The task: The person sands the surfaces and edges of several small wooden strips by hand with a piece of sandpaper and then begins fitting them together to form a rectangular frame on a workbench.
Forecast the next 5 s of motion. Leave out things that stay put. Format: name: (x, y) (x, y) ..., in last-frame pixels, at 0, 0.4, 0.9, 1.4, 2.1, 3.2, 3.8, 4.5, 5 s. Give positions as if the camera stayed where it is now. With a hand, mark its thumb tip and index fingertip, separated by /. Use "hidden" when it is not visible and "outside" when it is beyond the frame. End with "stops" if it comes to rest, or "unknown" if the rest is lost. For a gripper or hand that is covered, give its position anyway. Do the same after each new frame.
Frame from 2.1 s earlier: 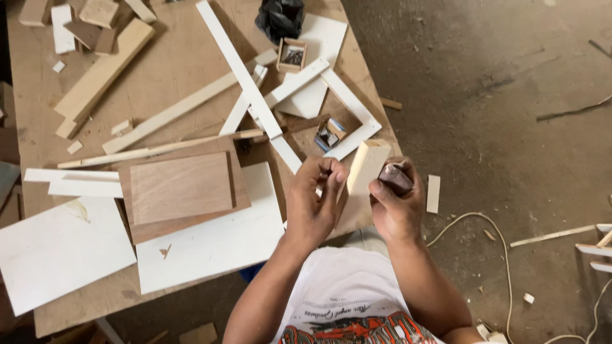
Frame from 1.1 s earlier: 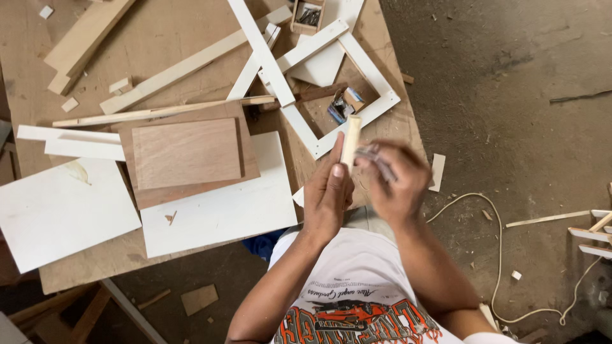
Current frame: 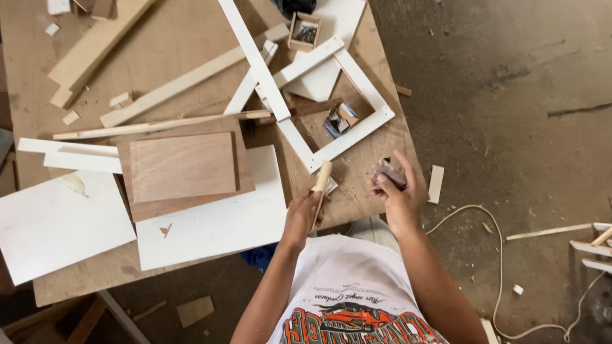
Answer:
small wooden strip with white face: (320, 189) (354, 192) (327, 203) (303, 199) (300, 175) (363, 151) (366, 152) (315, 186) (314, 183)
stack of small wooden strips: (329, 187) (329, 187) (329, 187) (308, 201) (304, 173) (429, 147) (424, 145) (336, 183) (333, 181)
folded piece of sandpaper: (389, 175) (374, 181) (353, 170) (325, 170) (352, 171) stops
left hand: (317, 191)/(322, 179) (363, 209)/(347, 182) (329, 221)/(314, 204) (305, 219)/(287, 203) (309, 194)/(294, 179) (367, 204)/(361, 154) (373, 204)/(361, 160) (332, 212)/(327, 199) (331, 208)/(319, 188)
right hand: (380, 179)/(392, 155) (362, 187)/(363, 176) (342, 181)/(341, 172) (319, 175)/(321, 166) (328, 181)/(340, 163) (379, 150)/(362, 129) (380, 149)/(361, 138) (317, 188)/(323, 174) (320, 186)/(323, 173)

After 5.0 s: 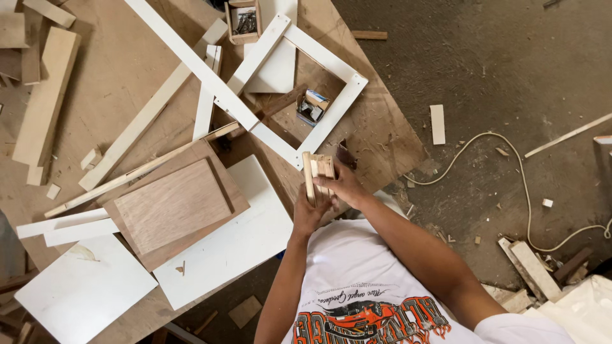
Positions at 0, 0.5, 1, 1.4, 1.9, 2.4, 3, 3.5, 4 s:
small wooden strip with white face: (309, 178) (355, 148) (356, 112) (387, 110) (422, 117) (448, 146) (475, 171) (446, 181) (383, 170)
stack of small wooden strips: (323, 178) (319, 186) (323, 196) (323, 196) (323, 196) (323, 196) (323, 196) (323, 196) hidden
white rectangular wooden frame: (292, 92) (292, 92) (281, 101) (314, 97) (350, 98) (363, 119) (383, 120) (348, 113) (268, 145)
left hand: (332, 199)/(316, 180) (313, 205)/(299, 188) (275, 177)/(269, 183) (294, 180)/(282, 179) (308, 180)/(299, 177) (300, 199)/(294, 189) (307, 193)/(302, 182) (267, 197)/(254, 179) (343, 200)/(326, 163)
right hand: (315, 180)/(316, 164) (340, 139)/(347, 132) (340, 109)/(345, 103) (370, 105)/(371, 99) (407, 103)/(405, 102) (438, 125)/(440, 121) (482, 148)/(477, 137) (450, 162)/(443, 147) (380, 156)/(372, 130)

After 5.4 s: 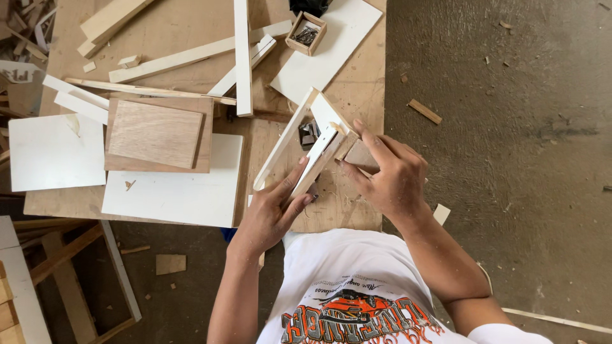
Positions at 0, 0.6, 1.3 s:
small wooden strip with white face: (361, 155) (374, 155) (389, 159)
right hand: (340, 163)/(357, 121) (353, 161)/(364, 134) (401, 185)/(418, 162)

